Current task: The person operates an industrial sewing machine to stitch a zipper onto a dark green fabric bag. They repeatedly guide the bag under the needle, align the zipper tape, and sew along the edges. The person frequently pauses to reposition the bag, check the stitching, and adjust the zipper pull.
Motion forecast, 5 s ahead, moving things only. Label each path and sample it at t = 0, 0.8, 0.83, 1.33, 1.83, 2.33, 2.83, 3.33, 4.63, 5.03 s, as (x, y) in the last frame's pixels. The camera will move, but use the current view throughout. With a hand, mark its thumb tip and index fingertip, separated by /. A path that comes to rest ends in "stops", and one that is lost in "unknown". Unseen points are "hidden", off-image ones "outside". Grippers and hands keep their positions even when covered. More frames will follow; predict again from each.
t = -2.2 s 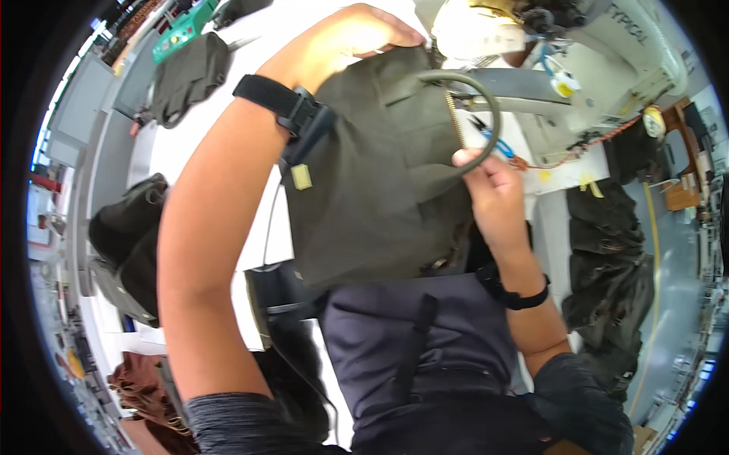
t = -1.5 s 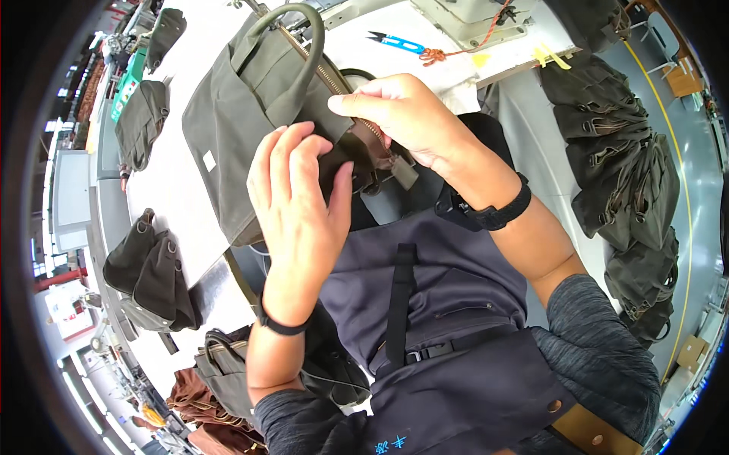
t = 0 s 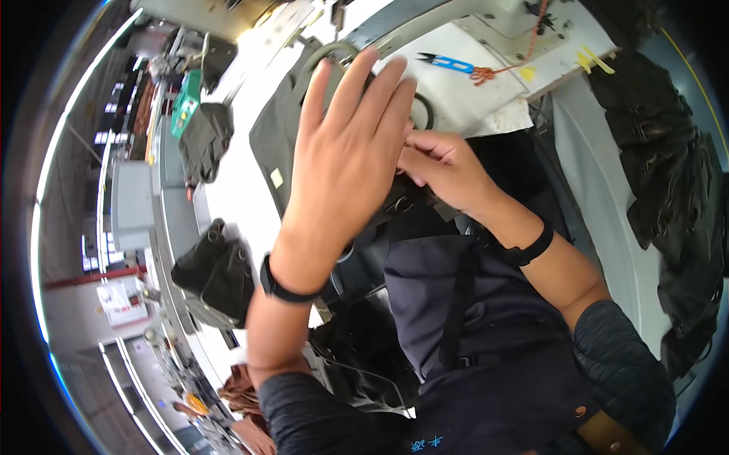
dark green zippered fabric bag: (298, 142) (335, 129) (334, 127) (327, 118) (322, 113) (320, 109) (300, 111) (323, 107) (282, 109) (279, 108)
left hand: (395, 128)/(398, 89) (397, 169)/(353, 122) (398, 169)/(354, 122) (410, 164)/(360, 119) (394, 139)/(351, 98) (386, 131)/(348, 90) (372, 112)/(339, 79) (338, 95)/(330, 79) (339, 92)/(335, 78) (330, 82)/(328, 74)
right hand: (392, 151)/(410, 173) (388, 148)/(404, 177) (389, 150)/(405, 179) (391, 147)/(415, 174) (377, 122)/(390, 150) (372, 114)/(387, 142) (356, 92)/(371, 118) (340, 77)/(349, 107) (347, 73)/(343, 86) (350, 67)/(353, 91)

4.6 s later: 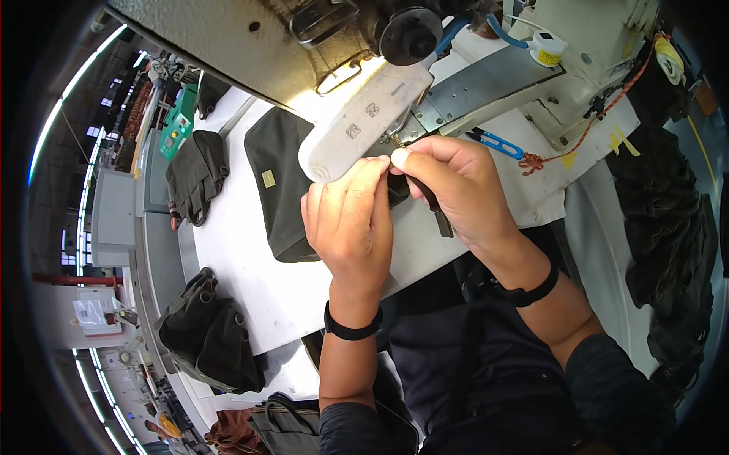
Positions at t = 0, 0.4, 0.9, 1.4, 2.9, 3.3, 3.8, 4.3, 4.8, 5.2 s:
dark green zippered fabric bag: (308, 188) (301, 183) (302, 181) (308, 171) (327, 207) (338, 219) (342, 229) (375, 255) (370, 249) (369, 252)
left hand: (382, 174)/(384, 158) (370, 157)/(372, 148) (366, 149)/(368, 140) (368, 168)/(354, 148) (323, 288)/(312, 277) (357, 147)/(352, 126) (366, 135)/(372, 145) (371, 153)/(371, 162) (368, 154)/(358, 154) (365, 149)/(370, 139)
right hand: (399, 155)/(391, 169) (404, 145)/(398, 174) (406, 156)/(414, 177) (415, 154)/(410, 167) (423, 120)/(420, 111) (394, 113)/(401, 107) (423, 160)/(410, 142) (438, 124)/(416, 126) (408, 110)/(413, 104) (398, 110)/(411, 103)

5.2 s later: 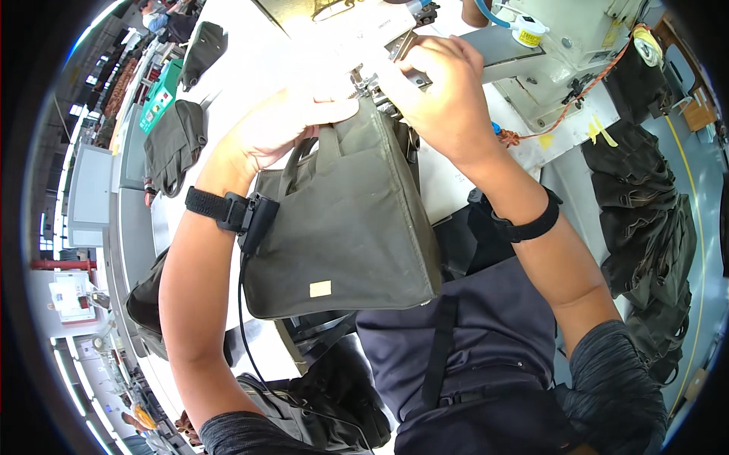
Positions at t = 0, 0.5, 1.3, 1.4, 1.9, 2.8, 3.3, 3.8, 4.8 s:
dark green zippered fabric bag: (342, 216) (345, 213) (351, 216) (347, 220) (350, 218) (351, 218) (383, 208) stops
left hand: (345, 110)/(351, 103) (345, 108)/(352, 103) (352, 111)/(349, 92) (345, 115)/(345, 94) (352, 121)/(357, 112) (355, 113)/(359, 109) (365, 109)/(362, 99) (372, 115)/(372, 76) (362, 115)/(322, 109)
right hand: (382, 72)/(395, 67) (375, 69)/(399, 70) (417, 154)/(409, 145) (408, 147)/(392, 136) (391, 133)/(370, 127) (393, 116)/(372, 114) (404, 91)/(436, 55) (409, 93)/(409, 71) (405, 88)/(407, 87)

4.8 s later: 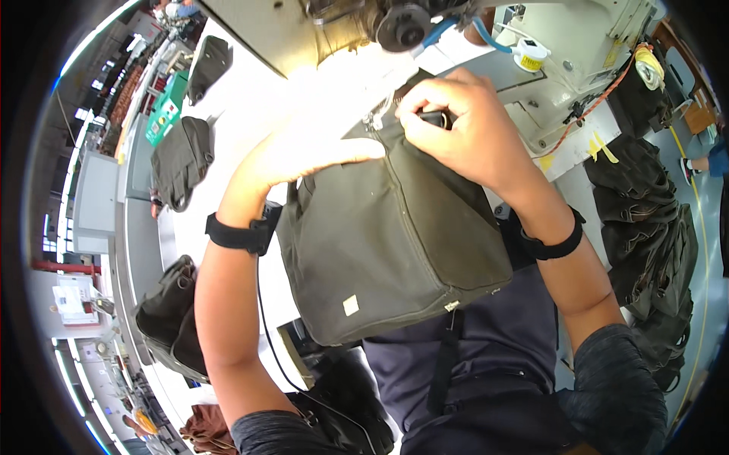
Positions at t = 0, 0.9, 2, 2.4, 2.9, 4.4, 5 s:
dark green zippered fabric bag: (387, 233) (391, 229) (384, 231) (326, 200) (312, 201) (314, 186) (318, 190)
left hand: (367, 147)/(328, 141) (367, 151)/(349, 121) (344, 133)/(348, 102) (312, 162)/(316, 109) (367, 217)/(363, 152) (377, 200)/(364, 149) (382, 197)/(367, 160)
right hand: (409, 123)/(410, 121) (401, 114)/(400, 111) (400, 109)/(402, 107) (395, 181)/(395, 159) (380, 189)/(382, 166) (407, 149)/(399, 144) (400, 176)/(393, 165)

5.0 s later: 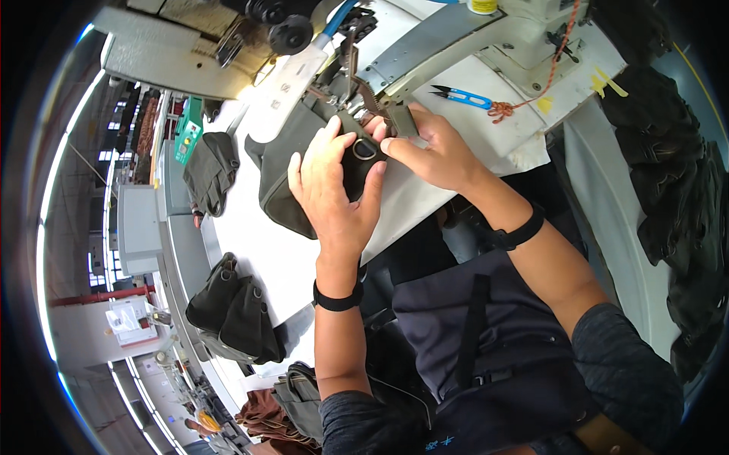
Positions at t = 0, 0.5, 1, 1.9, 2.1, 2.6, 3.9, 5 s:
dark green zippered fabric bag: (313, 171) (313, 170) (314, 175) (307, 161) (300, 159) (290, 152) (306, 159) (304, 151)
left hand: (376, 166)/(350, 136) (377, 170)/(351, 136) (390, 170)/(352, 131) (360, 134)/(339, 122) (343, 139)/(330, 132) (330, 141)/(322, 134) (350, 137)/(342, 137) (328, 117)/(325, 115)
right hand: (384, 145)/(378, 135) (379, 145)/(361, 137) (383, 136)/(364, 134) (377, 132)/(371, 130) (363, 165)/(367, 159) (357, 177)/(358, 172) (373, 139)/(366, 145) (361, 129)/(379, 143)

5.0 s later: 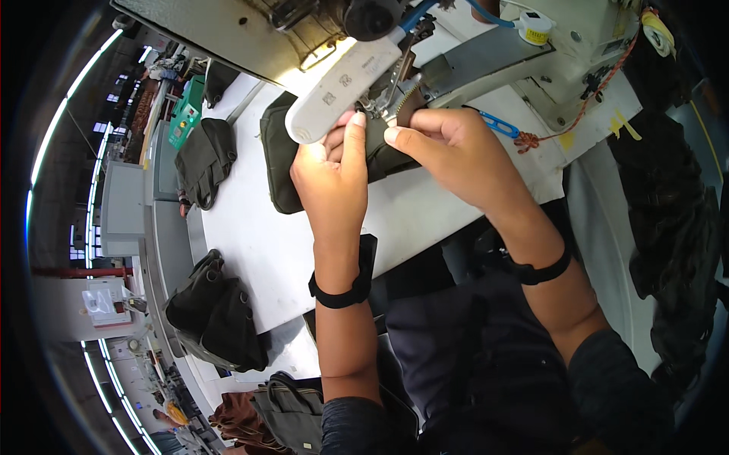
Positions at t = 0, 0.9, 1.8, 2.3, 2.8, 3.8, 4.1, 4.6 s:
dark green zippered fabric bag: (325, 154) (312, 131) (288, 155) (325, 155) (323, 146) (316, 138) stops
left hand: (356, 120)/(350, 117) (344, 159)/(352, 142) (396, 180)/(380, 142) (376, 183)/(374, 138) (378, 173)/(377, 129) (381, 167)/(374, 120) (379, 170)/(370, 121) (370, 164)/(376, 128)
right hand: (394, 139)/(408, 157) (386, 161)/(381, 146) (374, 157)/(368, 160) (399, 152)/(387, 157) (405, 133)/(391, 142) (409, 111)/(415, 134) (409, 111)/(427, 128) (419, 107)/(402, 96)

